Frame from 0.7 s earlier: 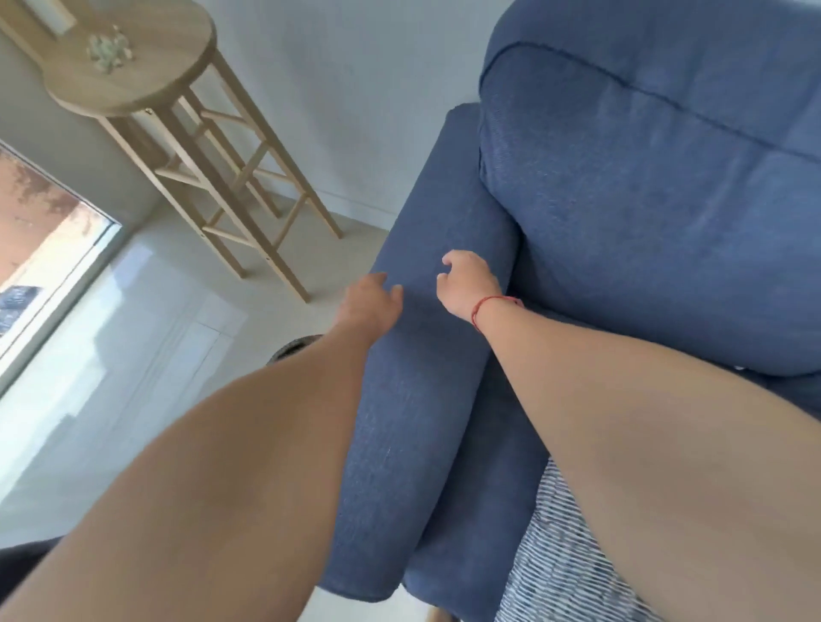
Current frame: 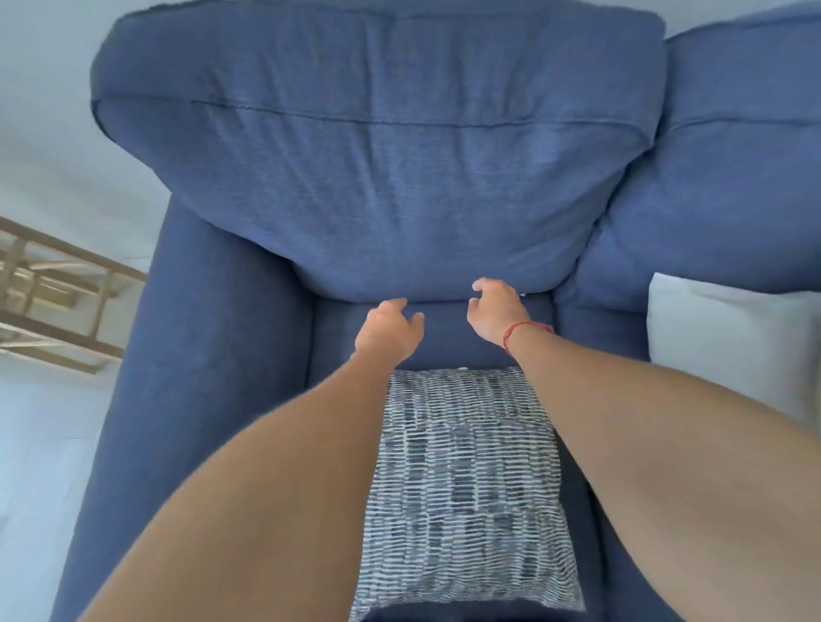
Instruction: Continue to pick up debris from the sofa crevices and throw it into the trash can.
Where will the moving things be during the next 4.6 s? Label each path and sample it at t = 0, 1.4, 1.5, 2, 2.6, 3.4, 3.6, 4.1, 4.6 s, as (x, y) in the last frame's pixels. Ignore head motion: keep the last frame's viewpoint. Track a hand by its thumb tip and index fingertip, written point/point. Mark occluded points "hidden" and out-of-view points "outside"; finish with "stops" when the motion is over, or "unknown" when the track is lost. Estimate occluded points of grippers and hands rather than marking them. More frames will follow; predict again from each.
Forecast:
small crumpled white paper scrap: (523, 294) hidden hidden hidden (515, 306) (416, 316) (352, 312) (77, 395) (27, 490)
left hand: (418, 310)/(399, 297) (522, 311)/(510, 293) (523, 311)/(509, 293) (519, 312)/(512, 293) (509, 303)/(507, 303) (419, 325)/(411, 330) (353, 318)/(349, 315) (70, 404)/(75, 400) (15, 498)/(22, 491)
right hand: (482, 304)/(480, 297) (543, 313)/(524, 298) (544, 310)/(525, 299) (526, 295)/(530, 287) (533, 306)/(520, 301) (478, 322)/(474, 309) (413, 310)/(415, 303) (149, 390)/(158, 368) (94, 459)/(101, 413)

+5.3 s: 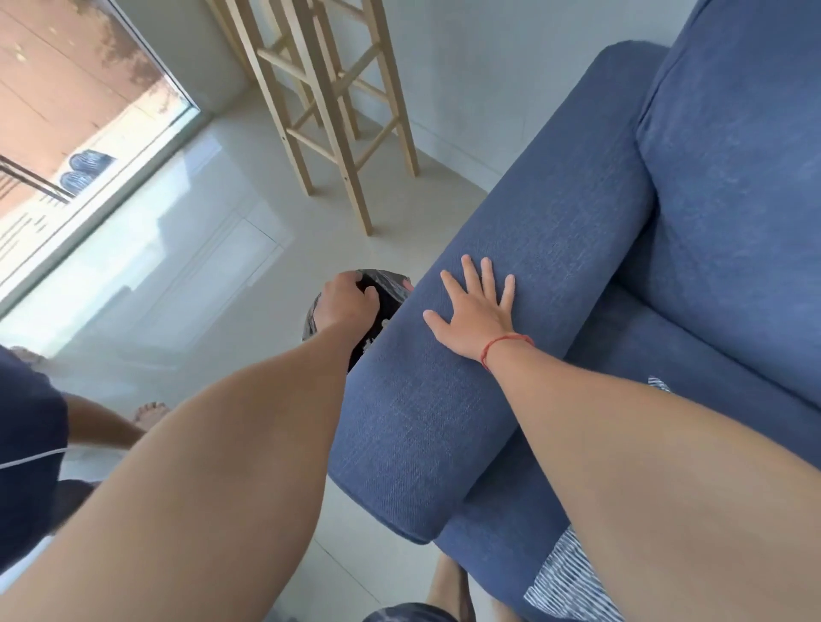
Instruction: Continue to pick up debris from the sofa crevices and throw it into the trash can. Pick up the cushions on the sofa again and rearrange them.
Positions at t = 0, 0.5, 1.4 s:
blue and white striped cushion: (577, 577) (577, 577) (691, 423)
left hand: (367, 287)/(362, 279) (634, 306)/(610, 285) (788, 424)/(763, 397)
right hand: (430, 307)/(446, 265) (695, 347)/(710, 334) outside

